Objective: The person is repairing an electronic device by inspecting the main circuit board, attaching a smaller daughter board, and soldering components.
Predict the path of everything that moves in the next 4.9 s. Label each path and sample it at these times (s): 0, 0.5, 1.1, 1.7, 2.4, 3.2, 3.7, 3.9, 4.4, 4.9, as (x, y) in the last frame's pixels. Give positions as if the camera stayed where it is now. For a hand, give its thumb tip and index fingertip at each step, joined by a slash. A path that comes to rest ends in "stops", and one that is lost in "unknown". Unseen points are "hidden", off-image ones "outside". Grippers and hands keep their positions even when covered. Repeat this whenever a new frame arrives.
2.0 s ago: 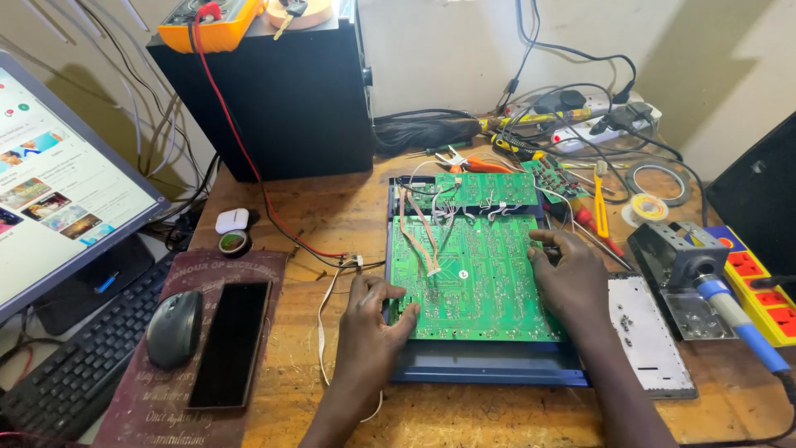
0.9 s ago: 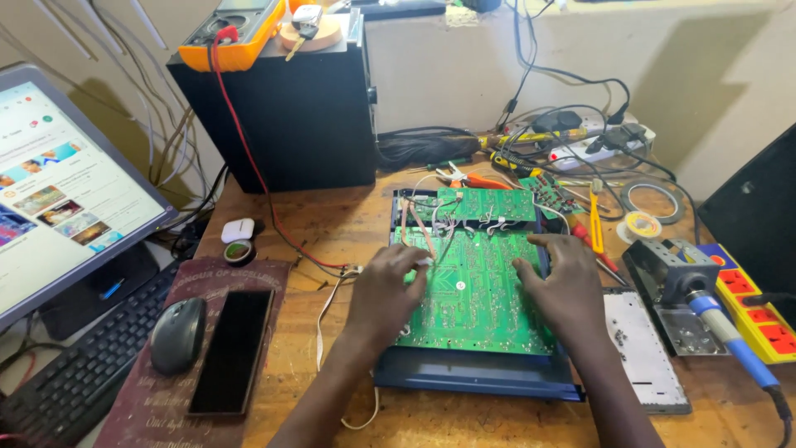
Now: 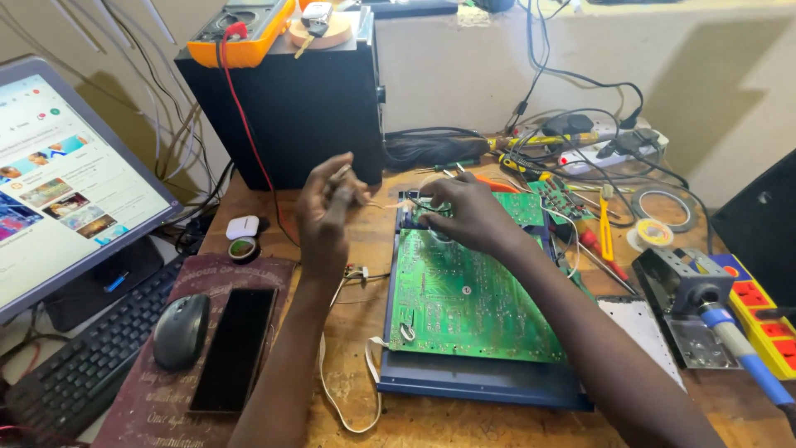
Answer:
large green circuit board in blue chassis: (481, 292) (481, 292) (481, 292) (481, 292) (481, 292) (476, 291) (478, 292) (478, 293) (477, 293) (465, 288)
pale orange ribbon cable: (371, 203) (407, 180) (411, 172) (407, 176) (403, 184) (411, 190) (412, 194) (412, 196) (409, 195) (389, 192)
left hand: (350, 181)/(351, 161) (422, 194)/(422, 170) (418, 171)/(424, 166) (404, 171)/(407, 158) (404, 187)/(414, 180) (413, 194)/(421, 193) (424, 192)/(422, 185) (421, 192)/(423, 186) (419, 195)/(421, 191) (400, 193)/(406, 186)
right hand: (425, 220)/(423, 196) (476, 169)/(478, 148) (423, 187)/(423, 171) (430, 191)/(424, 191) (430, 196)/(428, 190) (431, 199)/(429, 201) (432, 198)/(430, 198) (431, 198)/(431, 198) (430, 200)/(429, 199) (423, 188)/(415, 181)

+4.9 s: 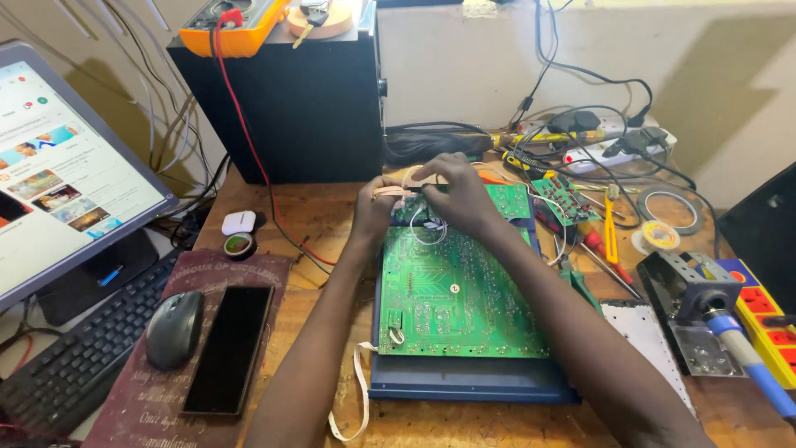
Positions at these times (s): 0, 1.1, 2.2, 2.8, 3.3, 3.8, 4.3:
large green circuit board in blue chassis: (468, 291) (467, 290) (483, 300) stops
small green daughter board: (563, 200) (563, 200) (563, 200) (563, 200) (563, 200) (569, 197) (560, 176)
pale orange ribbon cable: (392, 192) (399, 210) (416, 216) stops
left hand: (403, 193)/(409, 186) (406, 223)/(386, 197) (394, 237)/(412, 251) (349, 224)/(371, 225) (297, 208)/(307, 211) (407, 238)/(401, 263) (450, 261)/(449, 276)
right hand: (427, 189)/(418, 182) (524, 272)/(526, 247) (501, 298)/(495, 293) (507, 292)/(504, 288) (521, 275)/(517, 263) (582, 212)/(598, 202) (590, 200)/(600, 176)

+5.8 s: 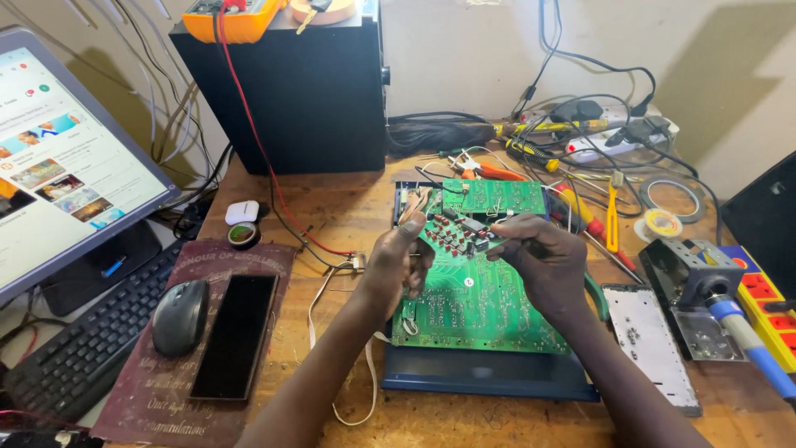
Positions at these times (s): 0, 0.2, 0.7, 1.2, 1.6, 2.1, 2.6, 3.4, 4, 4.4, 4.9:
large green circuit board in blue chassis: (483, 286) (483, 286) (483, 286) (483, 286) (483, 286) (483, 286) (483, 286) (483, 286) (479, 284) (454, 257) (479, 234)
small green daughter board: (460, 234) (464, 233) (454, 261) (453, 244) (446, 236) (466, 239) (467, 252) (438, 286) (447, 285) (481, 251) (539, 250)
left hand: (419, 214)/(432, 254) (425, 226)/(410, 214) (446, 236)/(451, 214) (417, 217)/(434, 211) (403, 214)/(418, 214) (418, 226)/(434, 225) (446, 244)/(435, 209) (419, 248)/(404, 227) (416, 259)/(382, 225) (419, 199)/(397, 151) (487, 144)/(477, 115)
right hand: (493, 248)/(496, 228) (500, 244)/(504, 225) (490, 231)/(485, 220) (495, 233)/(490, 221) (483, 231)/(482, 215) (483, 236)/(458, 228) (493, 231)/(447, 239) (455, 299)/(437, 255) (453, 343)/(439, 253) (515, 319)/(468, 221) (582, 320)/(514, 204)

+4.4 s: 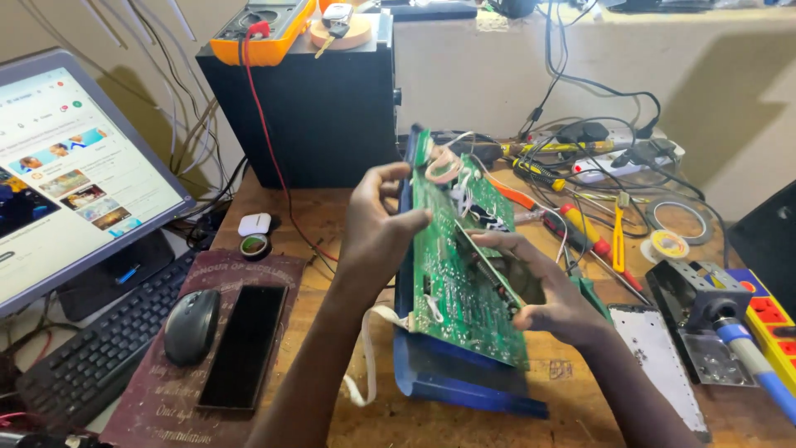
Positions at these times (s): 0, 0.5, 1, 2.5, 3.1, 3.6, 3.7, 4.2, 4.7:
large green circuit board in blue chassis: (463, 274) (489, 251) (497, 249) (499, 249) (503, 250) (500, 250) (500, 250) (496, 250) (491, 249)
small green daughter board: (490, 269) (544, 269) (554, 271) (555, 273) (536, 278) (522, 279) (521, 279) (512, 280) (508, 279)
left hand: (431, 217)/(409, 170) (497, 166)/(487, 139) (496, 149)/(495, 136) (498, 147)/(500, 148) (500, 149)/(504, 147) (496, 149)/(500, 151) (495, 147)/(500, 149) (506, 150)/(508, 148) (502, 148)/(506, 146)
right hand: (522, 336)/(477, 238) (588, 339)/(522, 223) (601, 350)/(532, 226) (608, 331)/(533, 229) (552, 356)/(529, 236) (526, 359)/(524, 239) (524, 359)/(522, 239) (509, 356)/(520, 241) (507, 342)/(518, 234)

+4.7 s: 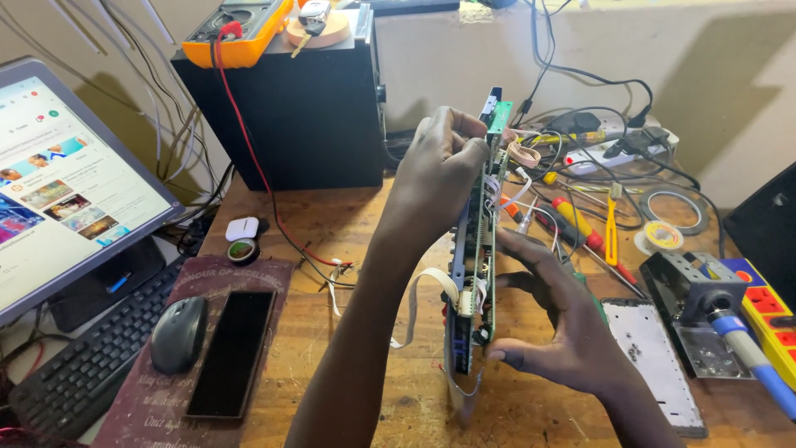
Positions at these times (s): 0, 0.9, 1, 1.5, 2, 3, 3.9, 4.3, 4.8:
large green circuit board in blue chassis: (475, 249) (475, 250) (475, 249) (467, 250) (469, 251) (474, 252) (473, 252) (460, 252) (454, 255)
small green daughter board: (489, 281) (488, 283) (490, 283) (482, 281) (482, 286) (487, 285) (488, 286) (472, 287) (464, 279)
left hand: (478, 145)/(485, 142) (475, 146)/(487, 143) (475, 143)/(487, 143) (465, 144)/(478, 142) (465, 143)/(477, 141) (478, 144)/(483, 140) (476, 147)/(481, 143) (460, 147)/(467, 141) (456, 144)/(466, 142)
right hand: (488, 347)/(500, 234) (488, 355)/(498, 236) (491, 351)/(497, 236) (480, 341)/(490, 237) (478, 359)/(494, 235) (474, 348)/(497, 247) (486, 348)/(499, 257) (484, 359)/(481, 253) (454, 353)/(475, 254)

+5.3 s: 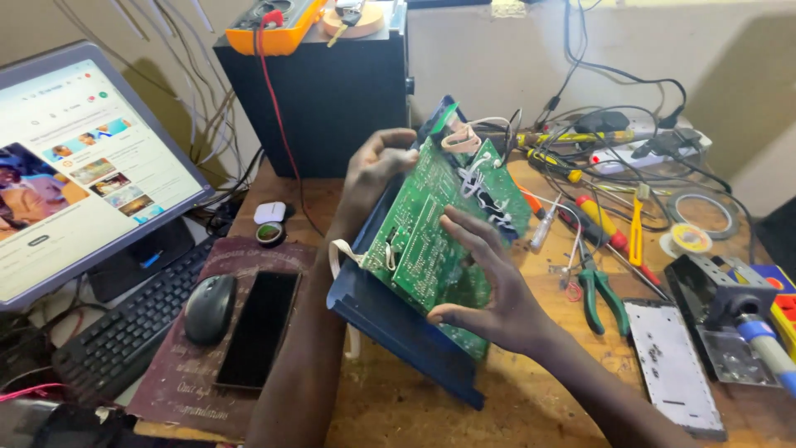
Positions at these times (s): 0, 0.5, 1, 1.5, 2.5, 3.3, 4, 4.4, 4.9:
large green circuit board in blue chassis: (435, 249) (463, 264) (473, 274) stops
small green daughter board: (430, 255) (426, 274) (426, 287) (431, 290) (429, 293) (427, 286) (421, 291) (426, 292) (429, 290)
left hand: (413, 156)/(415, 139) (393, 210)/(390, 195) (422, 249)/(402, 226) (436, 343)/(438, 250) (435, 338)/(438, 255) (415, 325)/(415, 234) (418, 352)/(418, 252) stops
right hand: (430, 318)/(443, 221) (444, 328)/(442, 235) (451, 338)/(437, 254) (449, 337)/(442, 250) (447, 334)/(447, 294) (438, 345)/(441, 284) (411, 347)/(409, 254) (414, 342)/(416, 259) (416, 343)/(420, 246)

